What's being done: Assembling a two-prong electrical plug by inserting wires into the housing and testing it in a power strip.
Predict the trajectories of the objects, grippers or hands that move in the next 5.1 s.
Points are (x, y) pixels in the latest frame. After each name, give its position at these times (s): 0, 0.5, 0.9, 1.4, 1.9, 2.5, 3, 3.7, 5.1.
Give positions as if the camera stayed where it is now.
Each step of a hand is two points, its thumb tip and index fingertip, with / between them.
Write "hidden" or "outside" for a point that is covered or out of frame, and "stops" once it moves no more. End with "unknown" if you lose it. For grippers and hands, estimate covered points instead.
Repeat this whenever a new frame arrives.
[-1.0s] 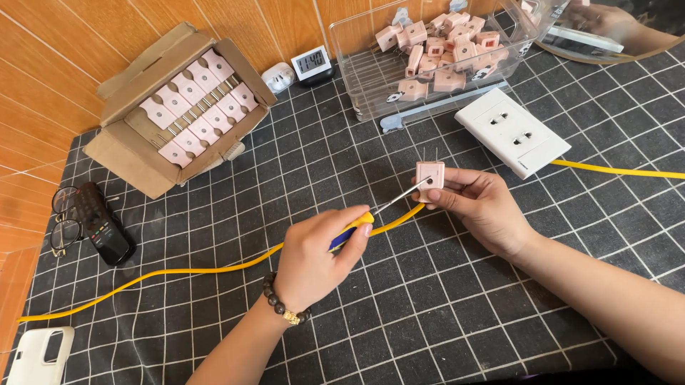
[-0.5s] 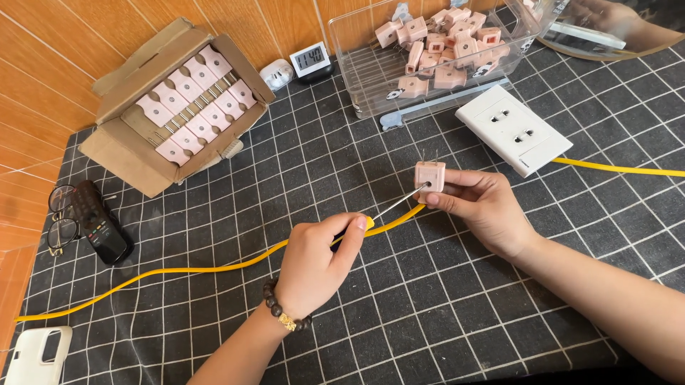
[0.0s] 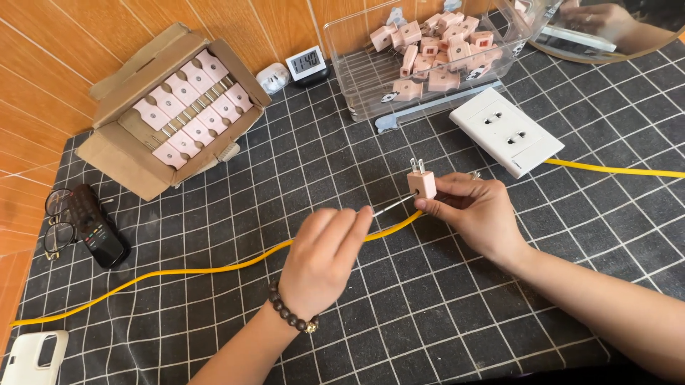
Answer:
yellow and blue screwdriver: (369, 216) (359, 221) (370, 217) (342, 211) (318, 206) stops
pink plug with yellow cord: (422, 185) (422, 186) (421, 186) (423, 185) (420, 239) (396, 237) (375, 226) (391, 236) (393, 234)
white power strip: (506, 130) (506, 130) (506, 130) (506, 130) (506, 130) (506, 130) (427, 209) (412, 239) (409, 233)
left hand: (354, 223)/(368, 211) (358, 226)/(368, 225) (355, 225)/(366, 214) (336, 206)/(340, 189) (404, 264)/(404, 220) (388, 245)/(389, 228) (370, 237)/(370, 211) (404, 267)/(399, 223) (400, 274)/(389, 210)
right hand: (418, 206)/(417, 186) (416, 204)/(424, 180) (412, 203)/(415, 182) (431, 179)/(409, 170) (422, 245)/(420, 240) (436, 187)/(452, 139) (448, 248)/(415, 173) (431, 280)/(404, 196) (446, 320)/(418, 249)

